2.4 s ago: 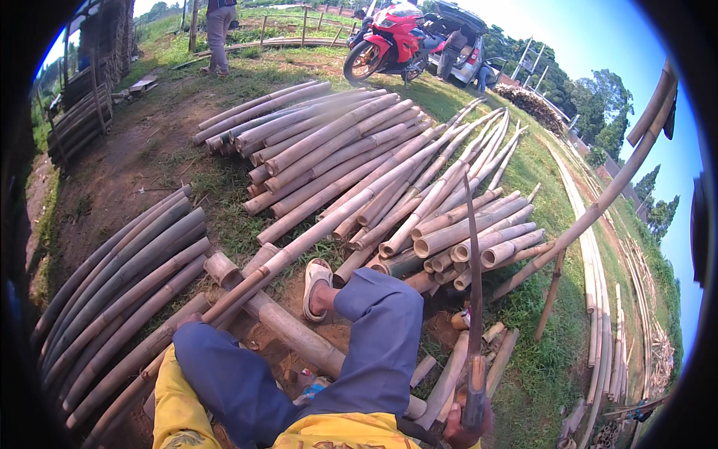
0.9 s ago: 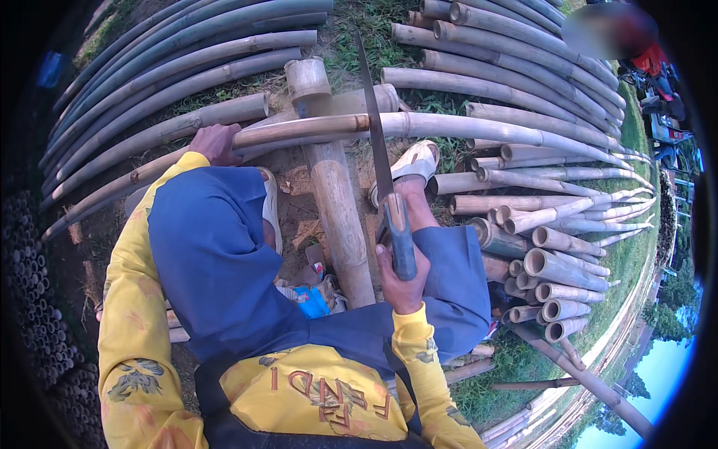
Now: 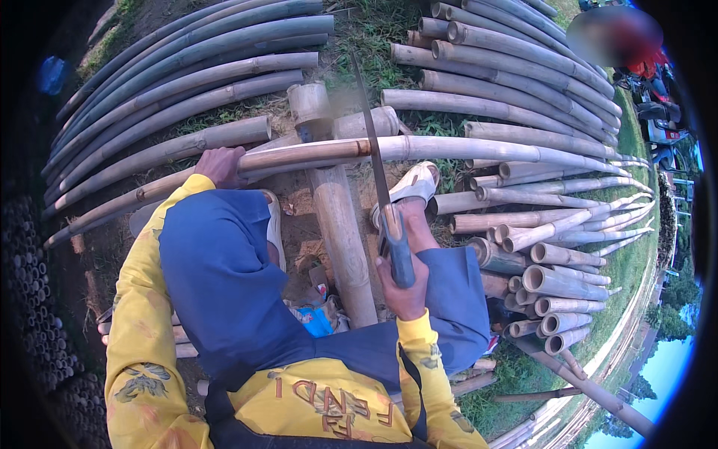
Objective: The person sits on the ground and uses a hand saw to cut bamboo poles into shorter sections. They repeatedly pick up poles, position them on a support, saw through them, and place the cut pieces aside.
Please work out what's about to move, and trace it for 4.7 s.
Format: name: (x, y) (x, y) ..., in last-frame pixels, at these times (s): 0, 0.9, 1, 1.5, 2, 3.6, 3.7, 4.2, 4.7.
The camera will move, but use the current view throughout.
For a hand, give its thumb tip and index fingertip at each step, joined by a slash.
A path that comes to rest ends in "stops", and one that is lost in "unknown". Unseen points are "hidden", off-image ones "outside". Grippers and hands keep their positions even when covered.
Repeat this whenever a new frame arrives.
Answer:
hand saw: (381, 185) (374, 167) (375, 170) (378, 174) (380, 187) (387, 179) (384, 206) (385, 209) (385, 196)
split bamboo measuring stick: (208, 171) (198, 143) (207, 135) (214, 122) stops
long bamboo pole: (449, 147) (485, 152) (485, 152) (490, 154) (488, 153) (460, 146) (452, 139) (452, 139) (447, 140)
left hand: (245, 181)/(239, 158) (245, 126)/(239, 111) (257, 130)/(253, 110) (279, 175)/(275, 138) (276, 169)/(269, 138) (281, 167)/(278, 144) (272, 168)/(268, 145) stops
right hand: (383, 264)/(389, 265) (368, 219)/(377, 212) (364, 221)/(376, 206) (366, 217)/(375, 203) (374, 240)/(379, 230) (385, 250)/(390, 249) (383, 280)/(389, 275) (383, 280)/(388, 278) (385, 273)/(392, 273)

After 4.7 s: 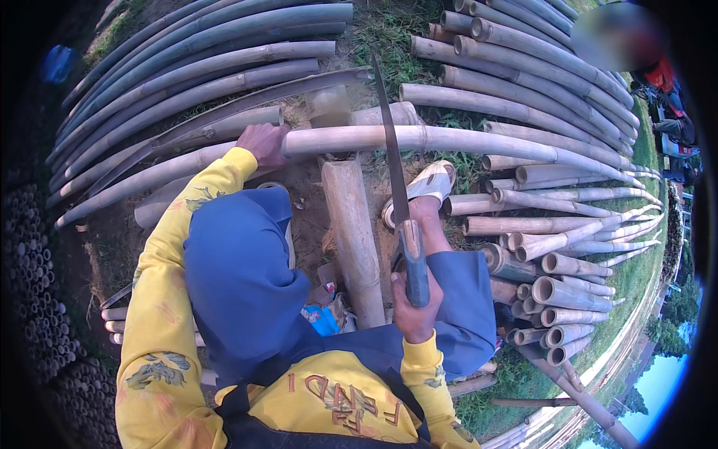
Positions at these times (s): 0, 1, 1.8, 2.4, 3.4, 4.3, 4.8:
hand saw: (399, 196) (397, 192) (401, 193) (382, 168) (391, 257) (389, 167) (385, 162)
long bamboo pole: (466, 140) (471, 138) (483, 150) (538, 153) (518, 147) (511, 144) (518, 148)
left hand: (285, 158)/(279, 137) (284, 157)/(283, 135) (267, 139)/(271, 115) (279, 143)/(277, 116) (281, 152)/(275, 119) (282, 151)/(275, 111) (287, 153)/(278, 129)
right hand: (395, 276)/(402, 277) (392, 265)/(396, 259) (378, 262)/(384, 255) (377, 216)/(385, 212) (383, 306)/(391, 298) (382, 216)/(388, 214) (382, 212)/(388, 211)

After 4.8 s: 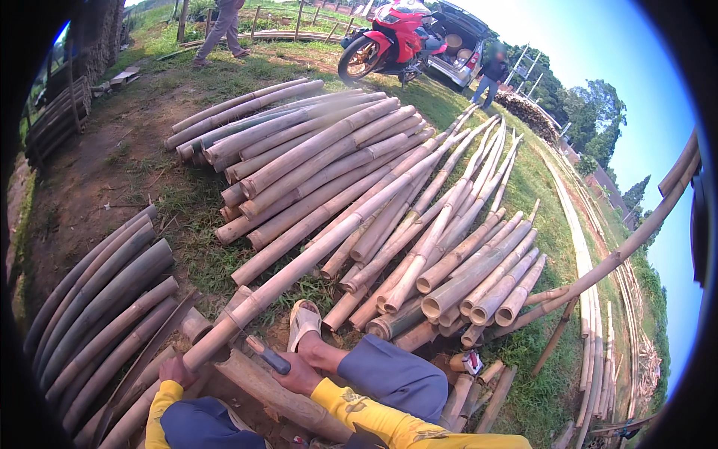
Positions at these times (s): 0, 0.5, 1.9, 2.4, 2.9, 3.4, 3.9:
hand saw: (249, 340) (256, 347) (296, 380) (292, 376) (259, 349) (314, 332) (349, 279)
long bamboo pole: (314, 254) (308, 257) (292, 273) (285, 274) (286, 273) (355, 257) (355, 257)
short pale bamboo section: hidden hidden hidden hidden hidden (145, 395) (74, 411)
left hand: (199, 375)/(182, 361) (196, 376)/(179, 359) (198, 377)/(184, 364) (196, 382)/(183, 367) (192, 377)/(180, 364) (192, 372)/(179, 360) (122, 320)/(110, 309)
right hand: (274, 371)/(279, 367) (280, 375)/(284, 372) (335, 417)/(334, 410) (339, 418)/(332, 410) (299, 390)/(297, 384) (368, 399)/(371, 396) (392, 341)/(396, 341)

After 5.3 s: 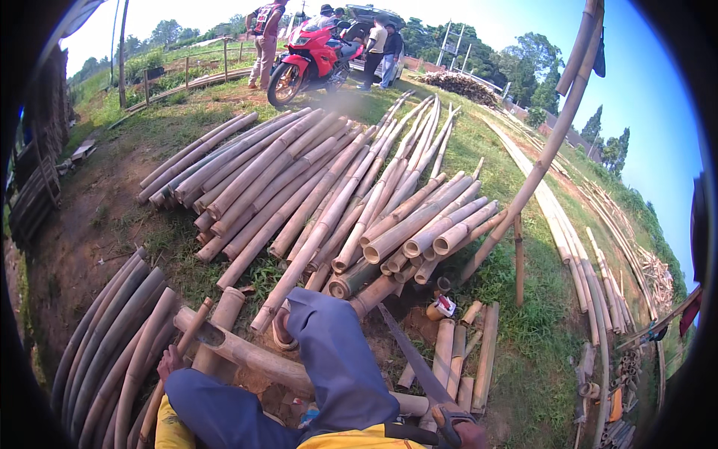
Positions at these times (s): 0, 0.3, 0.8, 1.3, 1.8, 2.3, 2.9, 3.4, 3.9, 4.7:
split bamboo measuring stick: (172, 361) (203, 366) (209, 369) (185, 430) (185, 430) (185, 430) (185, 430) (182, 414) (195, 425) (239, 385)
long bamboo pole: (320, 236) (320, 236) (320, 236) (320, 236) (320, 236) (320, 236) (320, 236) (312, 243) (316, 237) (256, 268)
short pale bamboo section: (137, 365) (137, 365) (137, 365) (131, 396) (97, 390) (86, 385) (91, 330) (82, 298) (76, 268) (76, 268)
left hand: (176, 352)/(172, 351) (194, 364)/(186, 363) (192, 374)/(188, 382) (154, 408)/(167, 413) (137, 421)/(153, 433) (106, 392)/(121, 414) (175, 396)/(162, 392) (194, 419)/(187, 412) (208, 416)/(206, 414) (159, 406)/(153, 404)
right hand: (440, 428)/(446, 419) (432, 423)/(439, 415) (392, 424)/(397, 417) (386, 274)/(381, 269) (175, 329)/(163, 315) (167, 327)/(156, 315) (172, 303)/(155, 281) (265, 289)/(264, 276) (285, 309)/(271, 305) (192, 373)/(188, 370)

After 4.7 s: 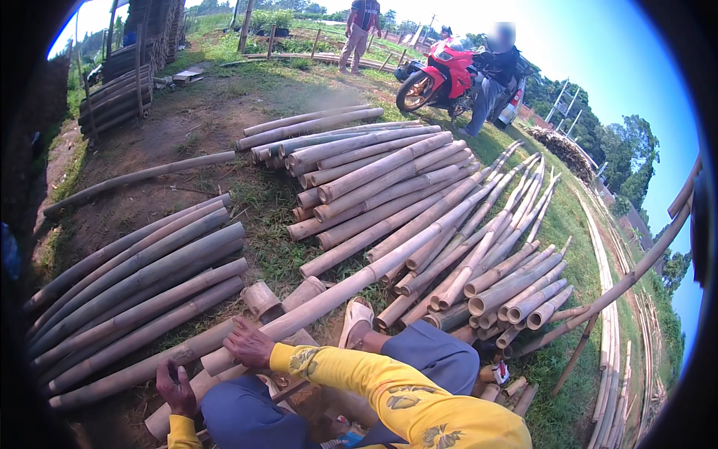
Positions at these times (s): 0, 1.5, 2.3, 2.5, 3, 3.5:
long bamboo pole: (365, 276) (381, 296) (381, 267) (332, 305) (331, 337) (274, 383)
left hand: (184, 370)/(177, 365) (309, 354)/(287, 328) (306, 332)/(294, 312) (234, 366)/(227, 344) (180, 442)/(172, 419) (185, 448)/(172, 426)
right hand: (237, 349)/(234, 345) (457, 371)/(465, 355) (440, 366)/(450, 347) (445, 364)/(455, 343) (397, 304)/(382, 276) (400, 294)/(389, 287)

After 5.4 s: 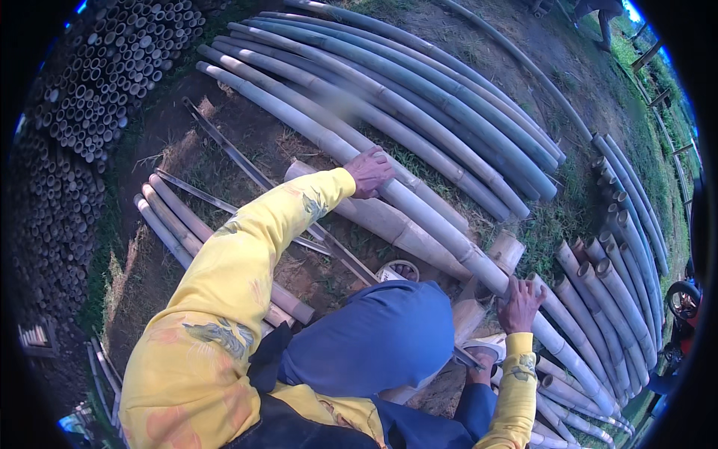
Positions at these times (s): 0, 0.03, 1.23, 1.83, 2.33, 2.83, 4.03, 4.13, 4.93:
split bamboo measuring stick: (320, 233) (320, 233) (345, 227) (317, 135) (303, 121) (306, 116) (362, 159) (360, 159) (434, 196)
long bamboo pole: (454, 241) (451, 238) (472, 282) (472, 282) (472, 282) (472, 282) (555, 281) (516, 279) (532, 338)
left hand: (375, 194)/(390, 175) (367, 190)/(383, 172) (297, 166)/(304, 179) (300, 104)/(305, 111) (302, 105)/(285, 102) (304, 105)/(290, 100) (376, 192)/(393, 176) (375, 191)/(390, 175) (434, 220)/(448, 204)
right hand: (500, 302)/(512, 279) (495, 299)/(507, 276) (442, 319)/(450, 306) (467, 306)/(477, 283) (429, 244)/(436, 220) (434, 232)/(441, 206) (471, 269)/(488, 245) (520, 335)/(542, 316) (348, 421)/(359, 420)

